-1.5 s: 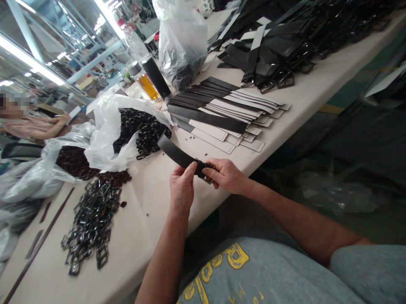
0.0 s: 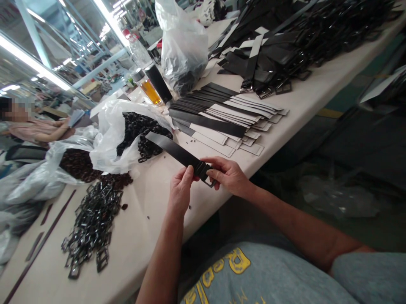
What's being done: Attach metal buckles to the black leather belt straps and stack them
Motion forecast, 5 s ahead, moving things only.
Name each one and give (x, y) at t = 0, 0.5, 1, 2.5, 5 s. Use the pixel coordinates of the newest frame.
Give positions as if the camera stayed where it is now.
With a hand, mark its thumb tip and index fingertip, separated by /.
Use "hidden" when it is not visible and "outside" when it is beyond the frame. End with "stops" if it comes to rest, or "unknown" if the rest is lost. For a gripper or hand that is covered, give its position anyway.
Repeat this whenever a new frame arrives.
black leather strap with metal buckle: (174, 149) (171, 157) (177, 149) outside hidden
left hand: (191, 167)/(196, 170) (200, 176)/(198, 173) (202, 175)/(200, 167) (179, 176)/(180, 173) unknown
right hand: (205, 172)/(198, 161) (204, 178)/(199, 169) (204, 174)/(200, 163) (296, 1)/(301, 18) (234, 80)/(234, 74)

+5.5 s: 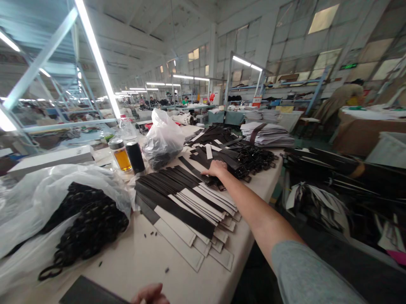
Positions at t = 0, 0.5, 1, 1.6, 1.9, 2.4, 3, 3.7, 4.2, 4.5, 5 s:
right hand: (203, 173)/(213, 166) (201, 173)/(205, 169) (202, 147)/(204, 143) outside outside outside outside outside outside outside outside

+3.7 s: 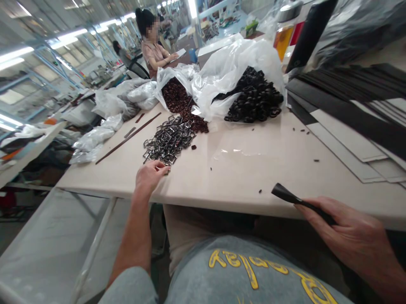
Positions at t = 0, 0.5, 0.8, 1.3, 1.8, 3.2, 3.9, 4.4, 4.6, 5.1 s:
black leather strap with slot and pale underside: (311, 207) (342, 188) (337, 190) (332, 191) (332, 191) (303, 217) (303, 219) (329, 212) (337, 204) (330, 205)
small black keeper loop: hidden hidden hidden hidden (237, 113) (287, 210) hidden hidden hidden hidden
left hand: (169, 166)/(166, 169) (205, 142)/(205, 145) (274, 114)/(272, 97) (256, 120)/(258, 118) (241, 112)/(238, 111) (275, 188)/(272, 196) (289, 216)/(310, 209) (271, 183)/(260, 158) (283, 194)/(270, 162) (269, 205)/(270, 186)
right hand: (301, 206)/(297, 205) (323, 183)/(319, 185) (322, 184)/(317, 186) (321, 185)/(315, 186) (323, 184)/(315, 185) (292, 213)/(285, 211) (291, 222)/(277, 205) (325, 206)/(317, 219) (330, 194)/(317, 205) (319, 185)/(310, 194)

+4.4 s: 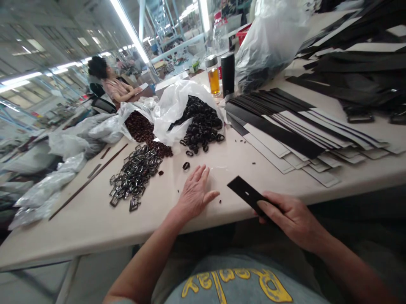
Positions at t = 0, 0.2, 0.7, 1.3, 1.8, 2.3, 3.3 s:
black leather strap with slot and pale underside: (261, 207) (265, 198) (262, 200) (266, 209) (265, 213) (251, 203) (214, 196)
rectangular metal buckle: hidden hidden (133, 204) (133, 204) (132, 205) (154, 188) (219, 202)
left hand: (222, 193)/(214, 171) (236, 199)/(224, 173) (225, 214)/(224, 196) (131, 206)/(131, 203) (134, 201)/(135, 201) (148, 187)/(147, 188) (213, 198)/(202, 180)
right hand: (256, 203)/(258, 216) (257, 192)/(256, 202) (251, 186)/(252, 194) (252, 187)/(252, 192) (251, 189)/(250, 193) (240, 194)/(241, 201) (220, 200)/(220, 211)

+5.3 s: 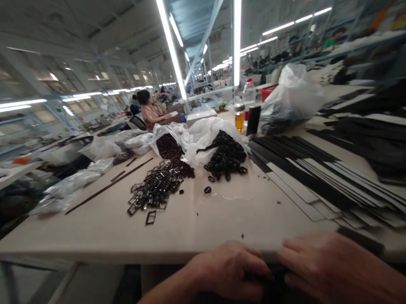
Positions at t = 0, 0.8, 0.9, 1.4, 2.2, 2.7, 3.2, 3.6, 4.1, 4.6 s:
black leather strap with slot and pale underside: (355, 238) (290, 195) (285, 191) (278, 179) (282, 179) (280, 184) (293, 183) (283, 184) stops
rectangular metal buckle: hidden (274, 217) (274, 218) (282, 215) (285, 220) (285, 223) (301, 222) (282, 224) (280, 223) hidden
small black keeper loop: (207, 190) (207, 190) (207, 190) (212, 196) (241, 202) (255, 213) (256, 205) (254, 204) (258, 204) (263, 208)
left hand: (263, 303)/(268, 303) (284, 227)/(280, 231) (289, 226)/(283, 232) (222, 197)/(221, 197) (251, 209)/(247, 208) (263, 216)/(264, 217) (269, 213)/(267, 215) (270, 207)/(262, 201) (271, 202)/(274, 202) (276, 212)/(281, 205)
right hand: (284, 262)/(292, 282) (279, 213)/(258, 209) (282, 211)/(260, 211) (279, 209)/(272, 211) (285, 210)/(273, 213) (283, 214)/(274, 219) (304, 210)/(288, 213) (279, 214)/(269, 217) (272, 217)/(269, 223) (272, 217)/(273, 226)

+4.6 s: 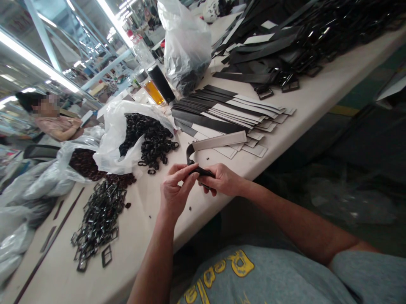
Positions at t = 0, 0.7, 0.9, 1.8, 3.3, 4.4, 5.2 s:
black leather strap with slot and pale underside: (192, 148) (190, 150) (190, 150) (190, 151) (187, 151) (189, 148) (173, 137)
small black keeper loop: (197, 170) (197, 172) (197, 173) (199, 174) (196, 178) (198, 177) hidden
left hand: (196, 174)/(197, 165) (198, 166)/(197, 171) (194, 172)/(201, 169) (196, 179)/(195, 174) (194, 184)/(193, 177) (200, 181)/(203, 180) (184, 159)/(193, 159)
right hand: (194, 182)/(202, 185) (197, 185)/(202, 188) (196, 184)/(202, 188) (197, 185)/(201, 188) (197, 185)/(200, 188) (199, 188)/(202, 188) (198, 178)/(200, 181)

